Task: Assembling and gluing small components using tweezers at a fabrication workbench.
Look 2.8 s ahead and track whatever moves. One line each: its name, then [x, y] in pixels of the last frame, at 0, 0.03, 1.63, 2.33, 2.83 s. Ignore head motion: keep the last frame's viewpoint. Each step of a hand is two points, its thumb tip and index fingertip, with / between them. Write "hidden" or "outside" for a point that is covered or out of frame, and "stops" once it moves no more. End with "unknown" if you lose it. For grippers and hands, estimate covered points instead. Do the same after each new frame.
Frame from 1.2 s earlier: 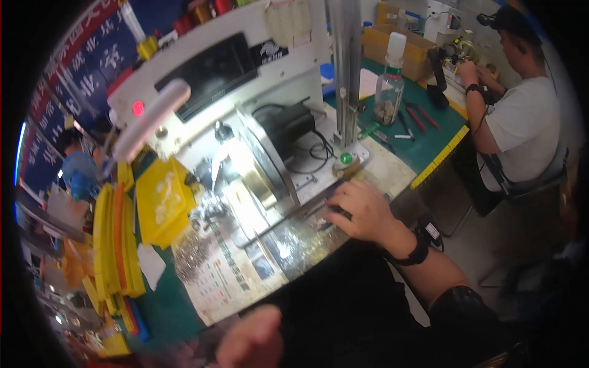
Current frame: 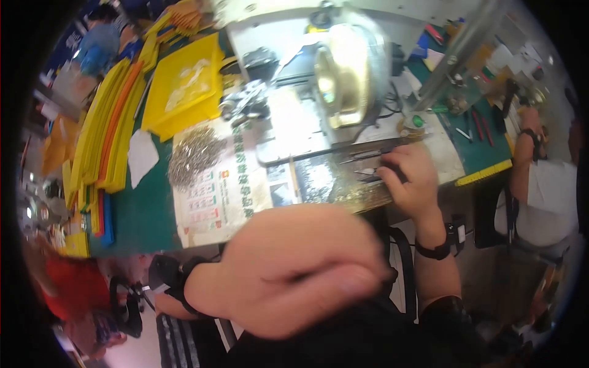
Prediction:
left hand: [356, 287]/[360, 277] [344, 271]/[347, 266] [268, 195]/[268, 192] [341, 250]/[352, 223] [324, 269]/[338, 270]
right hand: [381, 170]/[389, 160] [380, 171]/[388, 160] [458, 135]/[446, 143] [378, 244]/[369, 247] [450, 195]/[437, 200]

